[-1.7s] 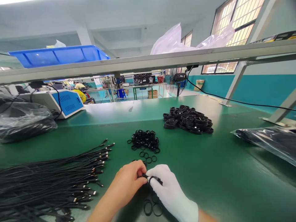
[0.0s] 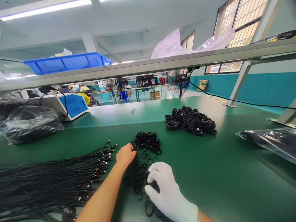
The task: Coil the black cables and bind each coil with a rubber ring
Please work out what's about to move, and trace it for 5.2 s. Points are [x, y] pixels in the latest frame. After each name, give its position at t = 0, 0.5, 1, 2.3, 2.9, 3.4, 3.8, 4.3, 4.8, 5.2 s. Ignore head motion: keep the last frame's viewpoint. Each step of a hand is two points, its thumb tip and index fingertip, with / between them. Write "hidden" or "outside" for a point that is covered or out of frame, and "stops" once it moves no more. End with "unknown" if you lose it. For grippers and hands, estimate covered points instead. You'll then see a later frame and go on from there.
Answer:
black rubber ring: [135, 149] [147, 171] [149, 173] hidden hidden hidden hidden hidden hidden hidden
left hand: [134, 148]/[132, 147] [144, 170]/[146, 168] [145, 171]/[145, 172] [134, 175]/[140, 171] [147, 178]/[150, 183] [155, 188]/[161, 188] [146, 183]/[149, 187] [138, 150]/[140, 150] [130, 152]/[131, 154] [138, 154]/[139, 157]
right hand: [154, 184]/[152, 184] [153, 176]/[150, 165] [154, 173]/[153, 176] [154, 171]/[150, 170] [156, 168]/[151, 166] [157, 168]/[153, 163] [161, 164]/[157, 161] [167, 157]/[162, 155] [166, 158]/[162, 155] [169, 157]/[166, 152]

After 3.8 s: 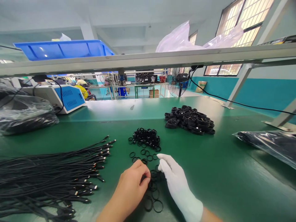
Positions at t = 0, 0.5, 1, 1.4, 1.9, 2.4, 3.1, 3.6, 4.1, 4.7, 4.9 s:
black rubber ring: hidden hidden hidden hidden [160, 148] [153, 163] [151, 165] [154, 167] [153, 168] [152, 169] [155, 165]
left hand: [146, 178]/[149, 182] [138, 145]/[139, 145] [130, 147]/[130, 150] [138, 150]/[139, 152] [157, 151]/[159, 151] [149, 161]/[149, 164] [148, 165]/[149, 168] [150, 168]/[155, 170] [150, 167]/[154, 172] [131, 160]/[133, 165] [127, 159]/[130, 162]
right hand: [162, 160]/[158, 156] [169, 153]/[162, 151] [166, 154]/[162, 151] [170, 153]/[167, 148] [170, 152]/[167, 147] [159, 166]/[154, 161] [152, 169]/[150, 175] [156, 170]/[155, 179] [156, 171]/[155, 180] [157, 170]/[155, 176] [160, 168]/[156, 168]

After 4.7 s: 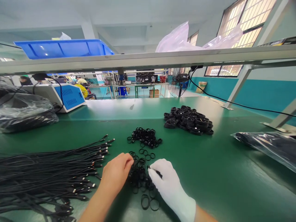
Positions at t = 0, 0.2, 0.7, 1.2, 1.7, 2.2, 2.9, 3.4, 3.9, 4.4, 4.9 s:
black rubber ring: hidden hidden [161, 139] [156, 143] [147, 173] [150, 171] [147, 171] [151, 167] [150, 168] [149, 171] [148, 173]
left hand: [129, 159]/[131, 164] [125, 158]/[128, 161] [161, 138]/[159, 136] [156, 144]/[158, 143] [145, 169]/[146, 169] [139, 166]/[139, 166] [146, 174]/[147, 178] [138, 167]/[141, 169] [136, 166]/[141, 163] [133, 166]/[138, 162] [144, 174]/[146, 179]
right hand: [154, 169]/[152, 174] [158, 167]/[154, 167] [157, 160]/[158, 168] [163, 157]/[160, 155] [151, 170]/[149, 171] [150, 169]/[150, 171] [148, 174]/[147, 171] [152, 168]/[152, 174] [151, 171]/[151, 176] [151, 168]/[148, 169] [151, 166]/[147, 169]

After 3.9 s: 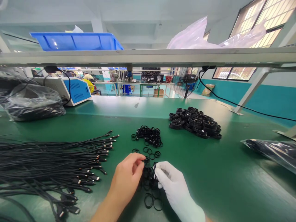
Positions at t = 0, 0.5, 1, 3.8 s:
left hand: [141, 164]/[146, 160] [138, 163]/[143, 160] [148, 172]/[151, 177] outside
right hand: [156, 170]/[155, 174] [156, 167]/[153, 168] [158, 165]/[152, 168] unknown

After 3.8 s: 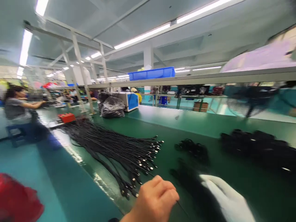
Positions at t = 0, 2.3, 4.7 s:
black cable: [180, 205] [219, 193] [209, 197]
left hand: [168, 192]/[176, 199] [202, 169]/[197, 168] [176, 183]/[179, 189]

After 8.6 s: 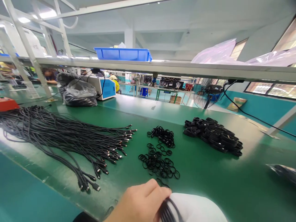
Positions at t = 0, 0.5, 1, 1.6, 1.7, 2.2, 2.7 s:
black cable: [168, 210] [161, 205] [153, 193] [156, 181] [155, 182] [152, 183] [150, 184]
left hand: [158, 201]/[170, 196] [151, 193]/[162, 195] [147, 180]/[160, 186] [149, 172]/[151, 168] [150, 173]/[152, 171] [144, 178]/[154, 177] [143, 176]/[152, 178]

